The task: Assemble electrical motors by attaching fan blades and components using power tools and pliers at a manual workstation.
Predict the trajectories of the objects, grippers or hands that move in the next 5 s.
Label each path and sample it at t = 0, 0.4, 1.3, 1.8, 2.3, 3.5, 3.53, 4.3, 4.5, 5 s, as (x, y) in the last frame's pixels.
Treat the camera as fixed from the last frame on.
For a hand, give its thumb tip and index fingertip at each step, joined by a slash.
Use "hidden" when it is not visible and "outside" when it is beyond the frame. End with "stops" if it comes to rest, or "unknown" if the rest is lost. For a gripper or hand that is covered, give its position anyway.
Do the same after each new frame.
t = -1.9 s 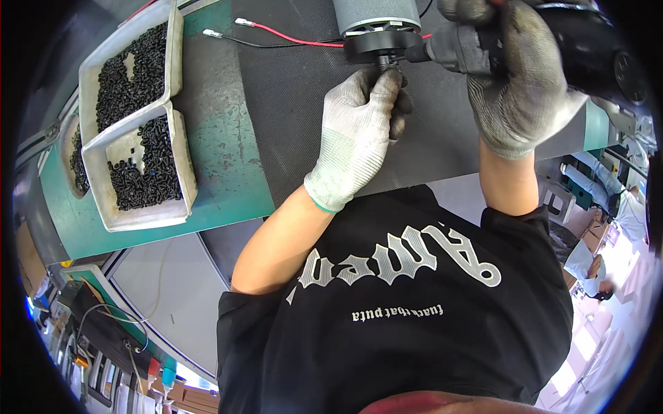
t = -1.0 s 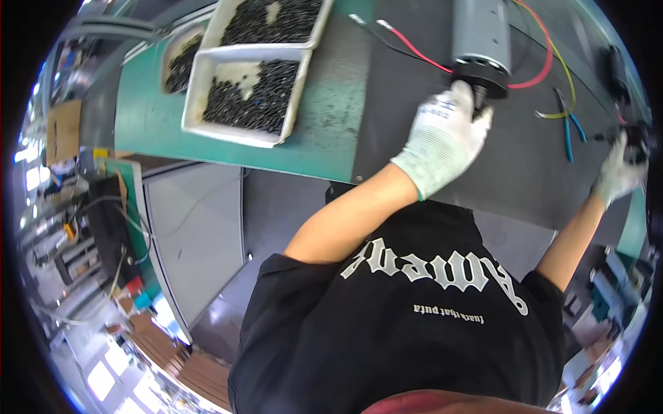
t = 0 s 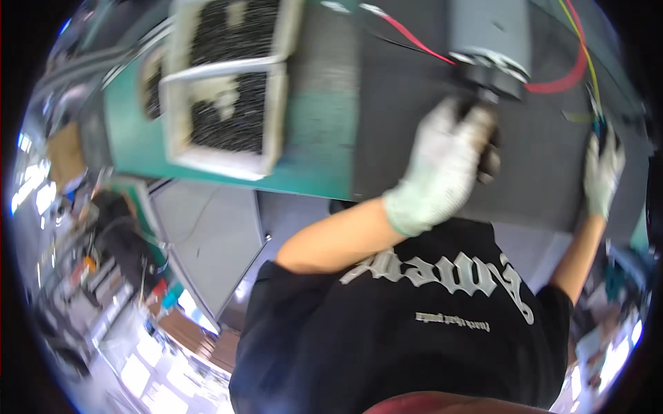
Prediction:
blue-handled circlip pliers: (597, 116) (616, 125) (617, 119) (617, 120) (617, 119) (617, 119) (617, 120) (624, 116) (622, 115) (627, 128)
left hand: (486, 110)/(491, 120) (158, 85)/(160, 85) (141, 86)/(146, 84) (154, 80)/(150, 78) (157, 76)/(148, 76) (136, 80)/(136, 76) (136, 80)/(136, 76) (131, 87)/(133, 85) (136, 84)/(136, 83) (141, 86)/(151, 78)
right hand: (595, 139)/(607, 122) (622, 132)/(615, 118) (618, 127)/(610, 111) (615, 126)/(608, 109) (616, 126)/(608, 109) (615, 126)/(608, 107) (615, 126)/(608, 108) (611, 122)/(610, 106) (609, 122)/(611, 106) (611, 131)/(616, 115)

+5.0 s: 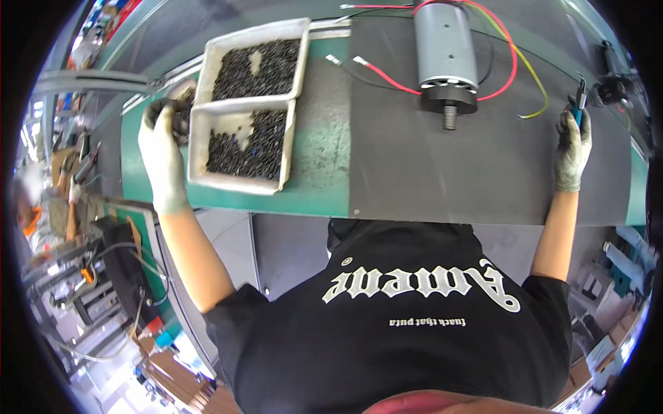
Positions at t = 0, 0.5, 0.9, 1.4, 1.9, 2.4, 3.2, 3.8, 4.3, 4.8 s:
grey cylindrical motor with black fan and wires: (445, 52) (445, 52) (445, 52) (445, 52) (439, 69) (440, 48) (616, 150) (560, 101) outside outside
blue-handled circlip pliers: (579, 103) (523, 97) (524, 100) (559, 92) (515, 76) (491, 34) (606, 157) (549, 97) stops
small black retaining ring: hidden (474, 52) (468, 60) hidden hidden hidden (553, 111) (503, 101) hidden hidden
left hand: (172, 108)/(181, 104) (452, 58)/(467, 50) (449, 67)/(458, 54) (417, 113)/(444, 126) (430, 117)/(445, 123) outside/(399, 5) (534, 182)/(569, 101) (539, 175)/(564, 37) (533, 121)/(506, 101) (458, 222)/(458, 178)
right hand: (568, 115)/(570, 100) (527, 118)/(548, 59) (532, 131)/(545, 63) (548, 79)/(556, 53) (505, 41)/(490, 38) (491, 42)/(479, 40) (623, 167)/(617, 104) (496, 145)/(509, 95) (532, 1)/(537, 20) outside

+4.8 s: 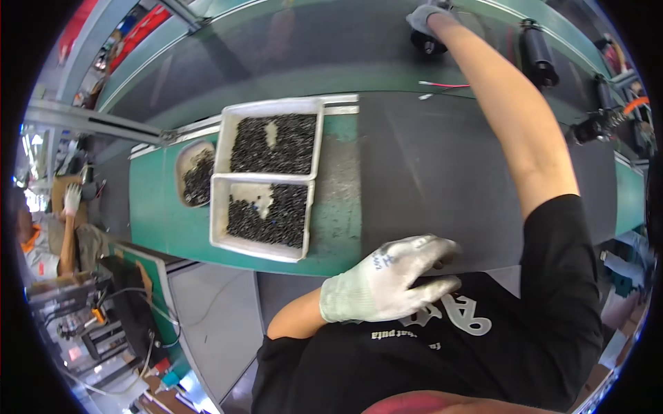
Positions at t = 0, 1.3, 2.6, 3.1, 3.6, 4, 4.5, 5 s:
grey cylindrical motor with black fan and wires: (429, 35) (421, 126) (421, 126) (417, 140) (423, 152) (426, 155) (431, 158) (425, 128)
black and grey pneumatic screwdriver: (599, 125) (597, 128) (512, 213) (506, 169) (503, 169) (497, 169) (501, 160) (522, 173)
left hand: (452, 286)/(452, 250) (256, 132)/(249, 117) (420, 209)/(436, 231) (411, 176)/(428, 179) (424, 183)/(435, 182) (429, 182)/(438, 188) (436, 180)/(445, 190) (440, 188)/(423, 184)
right hand: (421, 11)/(420, 5) (587, 129)/(592, 112) (573, 209)/(573, 144) (531, 139)/(531, 103) (530, 145)/(521, 112) (534, 158)/(525, 125) (540, 149)/(530, 125) unknown

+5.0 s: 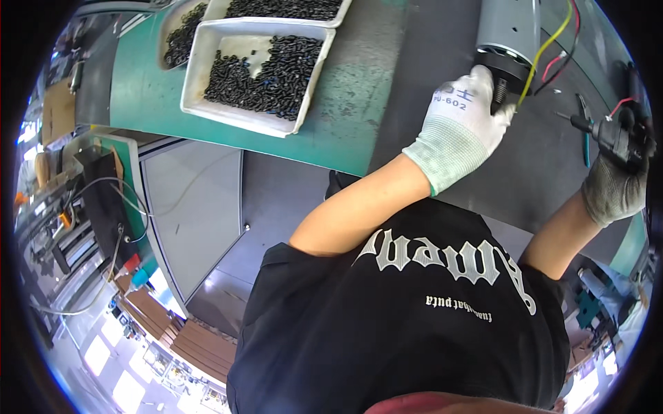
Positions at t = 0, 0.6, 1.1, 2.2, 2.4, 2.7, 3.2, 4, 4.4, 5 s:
grey cylindrical motor with black fan and wires: (508, 33) (504, 73) stops
black and grey pneumatic screwdriver: (597, 145) (608, 177) (617, 186) (617, 174) (613, 172) (613, 176) (618, 179) (624, 184) stops
small black set screw: hidden hidden (503, 134) (518, 135) (520, 135) (518, 138) (516, 134) (518, 131) (521, 126) (522, 126)
left hand: (503, 105)/(484, 92) (301, 55)/(290, 36) (487, 128)/(504, 121) (516, 141)/(515, 150) (519, 131)/(516, 135) (514, 135)/(516, 134) (510, 137)/(520, 116) (514, 139)/(518, 125) (515, 131)/(519, 120) (514, 130)/(523, 114)

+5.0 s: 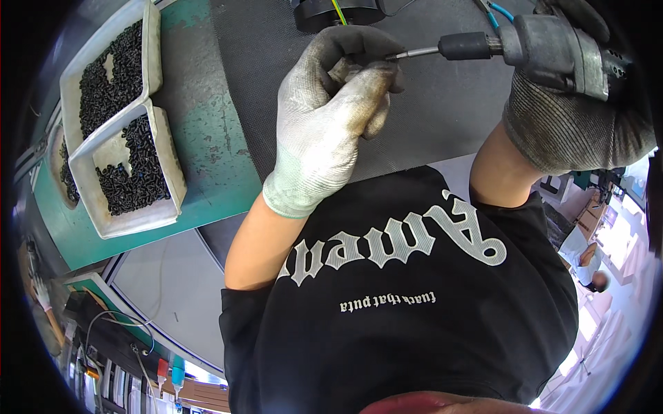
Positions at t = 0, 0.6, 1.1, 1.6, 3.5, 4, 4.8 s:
black and grey pneumatic screwdriver: (575, 57) (582, 60) (587, 54) hidden (587, 46) (603, 68) (564, 2)
blue-handled circlip pliers: (491, 10) (491, 10) (491, 10) (491, 10) (491, 10) (491, 10) (525, 17)
left hand: (382, 69)/(387, 41) (383, 70)/(399, 50) (415, 94)/(419, 83) (364, 56)/(384, 65) (68, 193)/(72, 184) (60, 147)/(53, 144) (40, 191)/(35, 192)

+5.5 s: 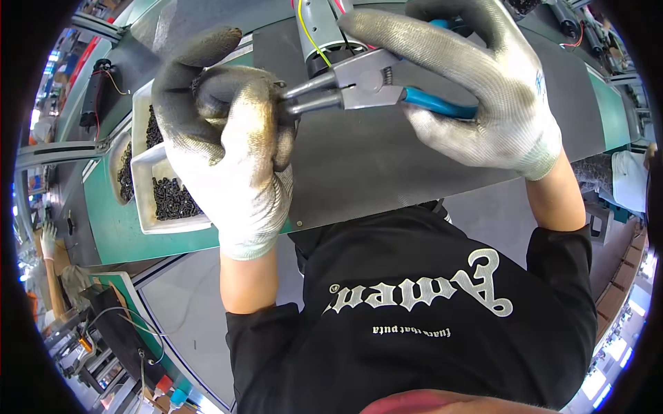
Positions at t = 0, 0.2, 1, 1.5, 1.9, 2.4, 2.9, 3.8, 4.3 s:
grey cylindrical motor with black fan and wires: (327, 36) (327, 36) (325, 28) outside (317, 27) (344, 26) outside outside outside
blue-handled circlip pliers: (392, 85) (388, 74) outside outside outside (449, 16) stops
small black retaining ring: (281, 101) (274, 88) outside outside (312, 12) (343, 5) hidden hidden hidden
left hand: (259, 85)/(217, 31) (252, 76)/(214, 42) outside unknown
right hand: (453, 112)/(375, 3) (443, 105)/(373, 0) outside (490, 21)/outside (543, 64)/outside (426, 75)/(430, 23) outside (211, 35)/outside (212, 67)/(244, 29)

